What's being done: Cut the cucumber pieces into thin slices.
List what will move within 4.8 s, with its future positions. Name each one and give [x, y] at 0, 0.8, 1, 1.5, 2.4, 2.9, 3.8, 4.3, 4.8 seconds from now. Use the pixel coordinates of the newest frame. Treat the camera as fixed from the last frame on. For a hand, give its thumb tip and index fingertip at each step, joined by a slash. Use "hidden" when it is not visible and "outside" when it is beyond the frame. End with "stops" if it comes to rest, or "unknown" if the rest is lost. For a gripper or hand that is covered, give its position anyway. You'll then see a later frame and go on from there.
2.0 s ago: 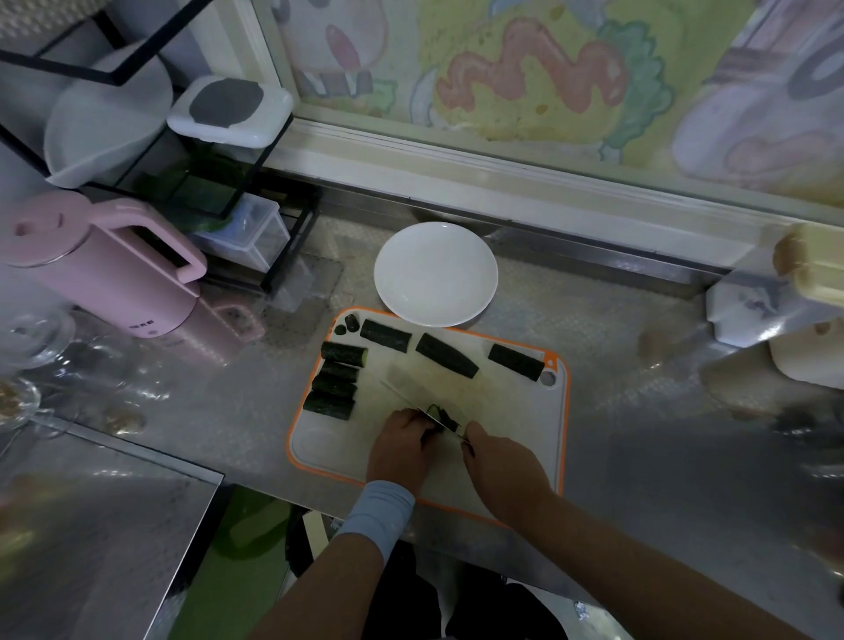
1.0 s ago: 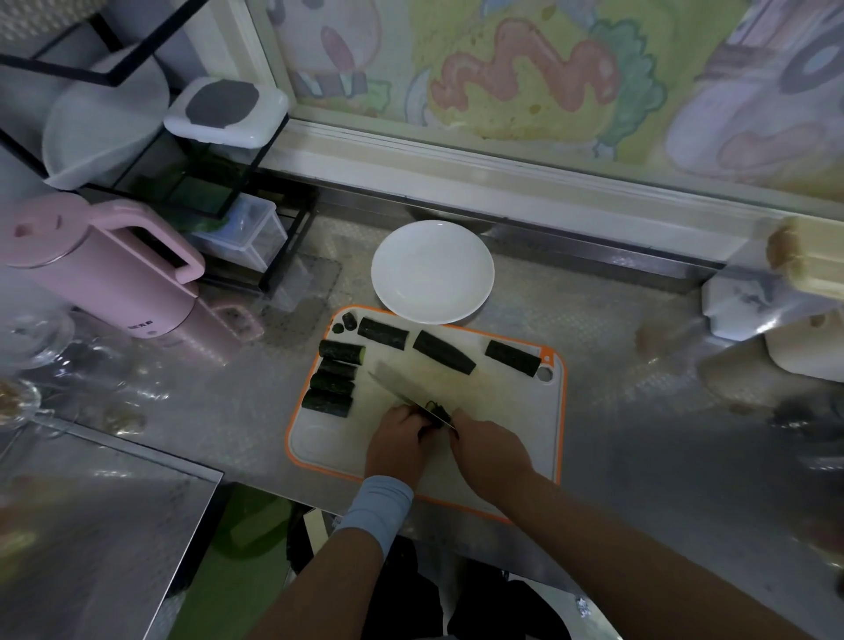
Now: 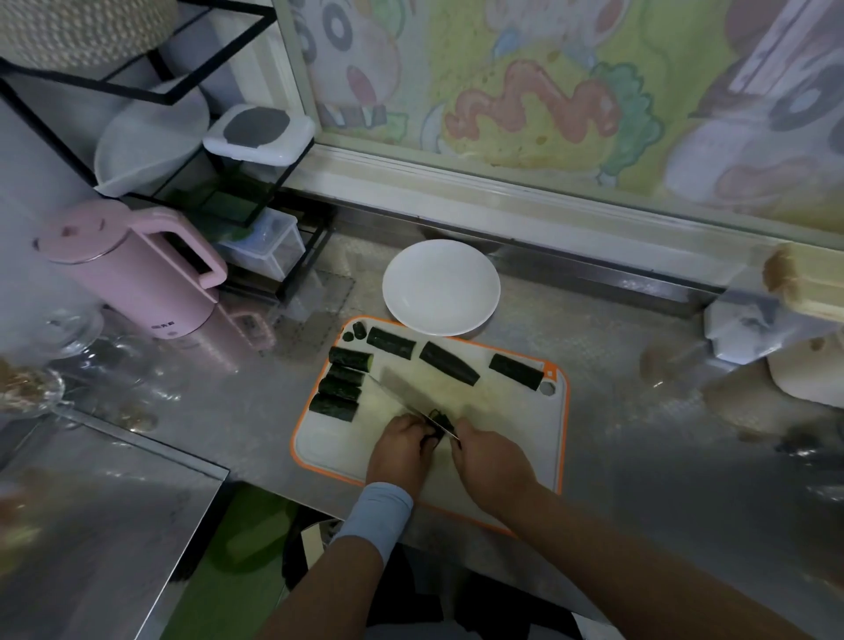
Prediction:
steel cleaver with black handle: [419, 408] [419, 411] [430, 423] [417, 410] [420, 415] [417, 414] [416, 414] [425, 424] [427, 427]
right hand: [452, 435]/[454, 422] [452, 438]/[457, 431] [466, 449]/[469, 443] [452, 438]/[455, 431] [456, 444]/[458, 439] [452, 444]/[453, 438] [451, 443]/[453, 439] [461, 453]/[462, 447] [461, 454]/[466, 451]

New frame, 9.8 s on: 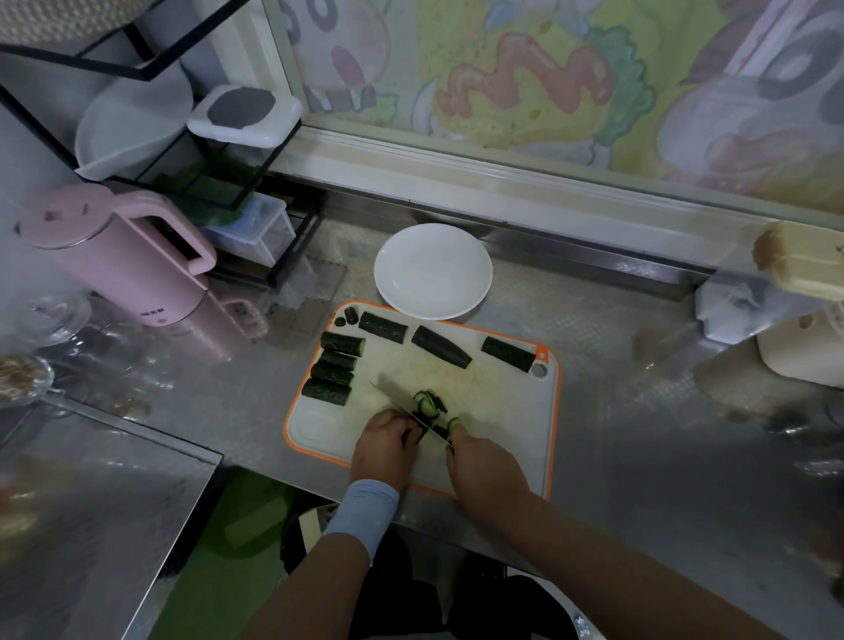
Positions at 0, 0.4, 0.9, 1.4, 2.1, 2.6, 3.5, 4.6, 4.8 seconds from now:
steel cleaver with black handle: [413, 412] [412, 411] [404, 405] [413, 417] [412, 413] [400, 404] [396, 407] [411, 420] [400, 410]
right hand: [451, 443]/[453, 433] [449, 441]/[453, 434] [445, 436]/[447, 418] [449, 444]/[453, 433] [446, 446]/[450, 438] [435, 435]/[441, 412] [433, 436]/[439, 416] [447, 451]/[452, 447] [440, 443]/[443, 426]

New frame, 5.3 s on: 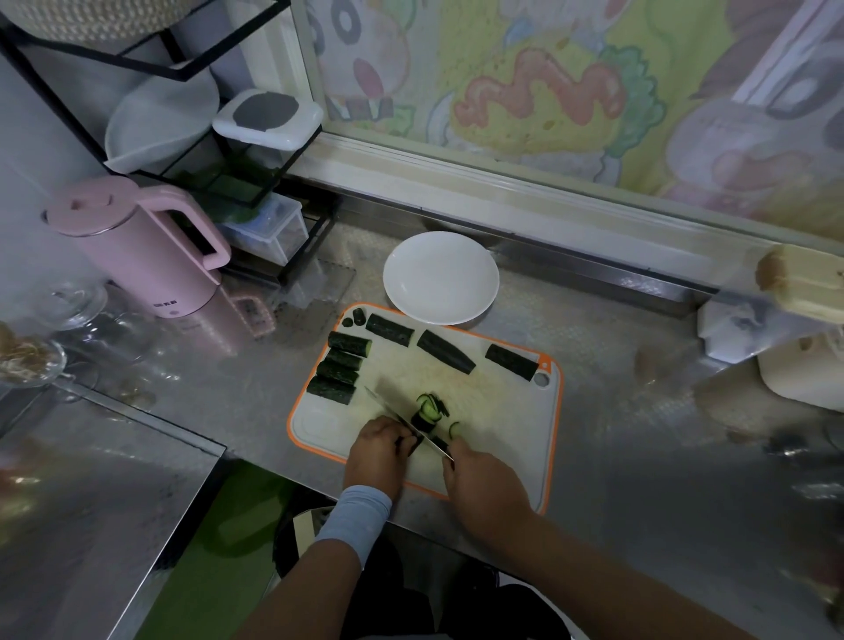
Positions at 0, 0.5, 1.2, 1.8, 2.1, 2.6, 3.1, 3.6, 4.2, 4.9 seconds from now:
steel cleaver with black handle: [410, 424] [401, 409] [415, 431] [399, 410] [411, 427] [402, 411] [427, 388] [445, 394] [456, 430] [451, 404]
pile of thin cucumber slices: [430, 412] [430, 412] [430, 412] [430, 412] [430, 412] [430, 412] [435, 426] [439, 425] [459, 431] [436, 429]
left hand: [413, 437]/[411, 440] [410, 442]/[412, 443] [407, 442]/[408, 446] [409, 443]/[409, 447] [407, 446]/[409, 449] [409, 443]/[409, 447] [412, 436]/[411, 436] [382, 351]/[385, 345] [472, 403]/[466, 395] [373, 369]/[405, 346]
right hand: [443, 453]/[448, 447] [436, 442]/[442, 421] [447, 461]/[455, 454] [433, 443]/[444, 417] [443, 459]/[451, 457] [439, 452]/[442, 436] [456, 417]/[467, 427] [472, 413]/[485, 409] [474, 442]/[485, 423] [487, 417]/[495, 413]

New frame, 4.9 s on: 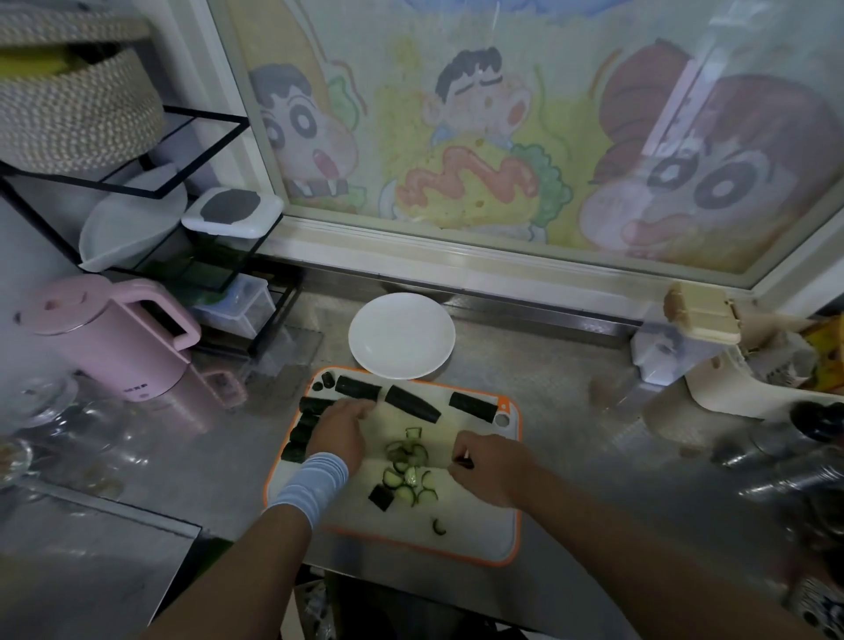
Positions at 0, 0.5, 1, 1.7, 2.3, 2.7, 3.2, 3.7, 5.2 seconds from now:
steel cleaver with black handle: [417, 454] [455, 516] [449, 465] [447, 483] [416, 468] [383, 477] [371, 480] stops
pile of thin cucumber slices: [407, 480] [407, 461] [411, 475] [402, 455] stops
left hand: [343, 429]/[372, 404] [384, 491]/[369, 472] [402, 496]/[383, 475] [378, 475]/[370, 442] [378, 507]/[370, 481] [375, 498]/[379, 501] [374, 501]/[377, 504] stops
right hand: [450, 463]/[458, 458] [504, 523]/[520, 523] [489, 474]/[502, 481] [486, 496]/[502, 500] [452, 480]/[467, 485] [416, 498]/[418, 504] [406, 499]/[396, 488] [413, 507]/[402, 498] [407, 502]/[404, 495]

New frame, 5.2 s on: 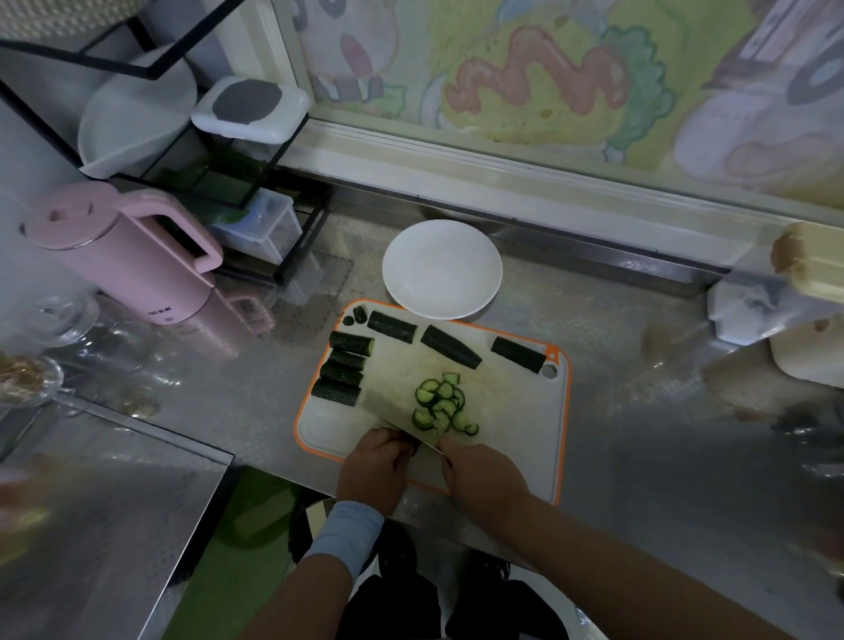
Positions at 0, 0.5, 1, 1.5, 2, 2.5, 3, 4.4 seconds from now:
right hand: [444, 453]/[440, 444] [454, 460]/[455, 459] [446, 461]/[444, 454] [442, 457]/[437, 446] [454, 465]/[454, 459] [446, 461]/[447, 461] [440, 459]/[441, 455] [447, 464]/[453, 469]

